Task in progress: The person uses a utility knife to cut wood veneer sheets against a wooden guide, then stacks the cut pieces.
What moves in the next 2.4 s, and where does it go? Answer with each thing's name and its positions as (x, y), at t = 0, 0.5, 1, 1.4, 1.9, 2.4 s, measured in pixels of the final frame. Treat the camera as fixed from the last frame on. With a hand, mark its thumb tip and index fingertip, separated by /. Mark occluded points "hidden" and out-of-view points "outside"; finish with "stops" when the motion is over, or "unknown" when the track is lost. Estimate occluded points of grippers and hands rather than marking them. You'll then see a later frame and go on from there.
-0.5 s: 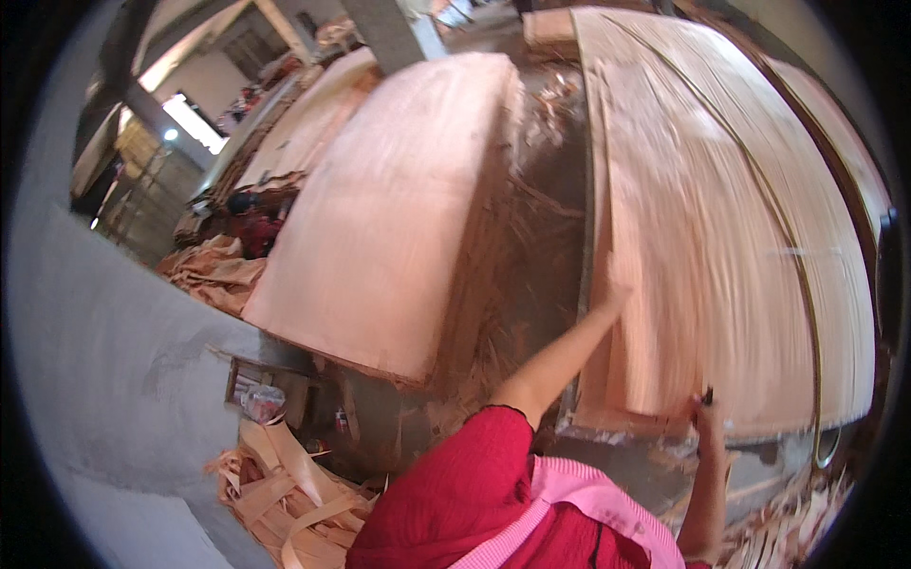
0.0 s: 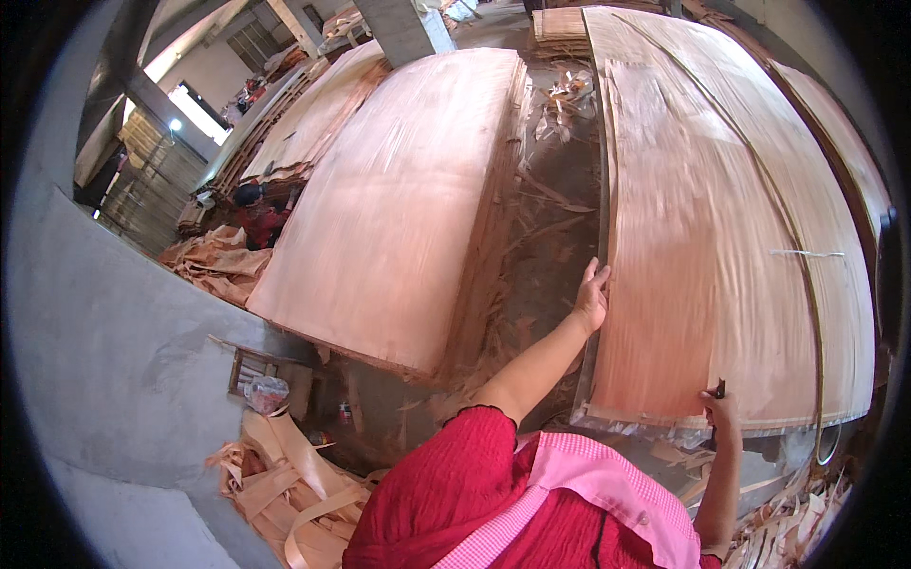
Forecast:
thin wood veneer sheet: (662, 249) (697, 256) (707, 203) (676, 320) (690, 271) (747, 259)
black utility knife: (719, 390) (753, 351) (775, 321) (708, 408) (725, 368) (807, 359)
left hand: (608, 273)/(598, 262) (651, 206)/(649, 202) (663, 164)/(667, 160) (627, 333)/(633, 304) (643, 295)/(642, 265) (733, 309)/(731, 286)
right hand: (702, 394)/(705, 395) (754, 304)/(751, 319) (797, 258)/(791, 270) (690, 411)/(695, 412) (711, 371)/(710, 372) (802, 366)/(803, 367)

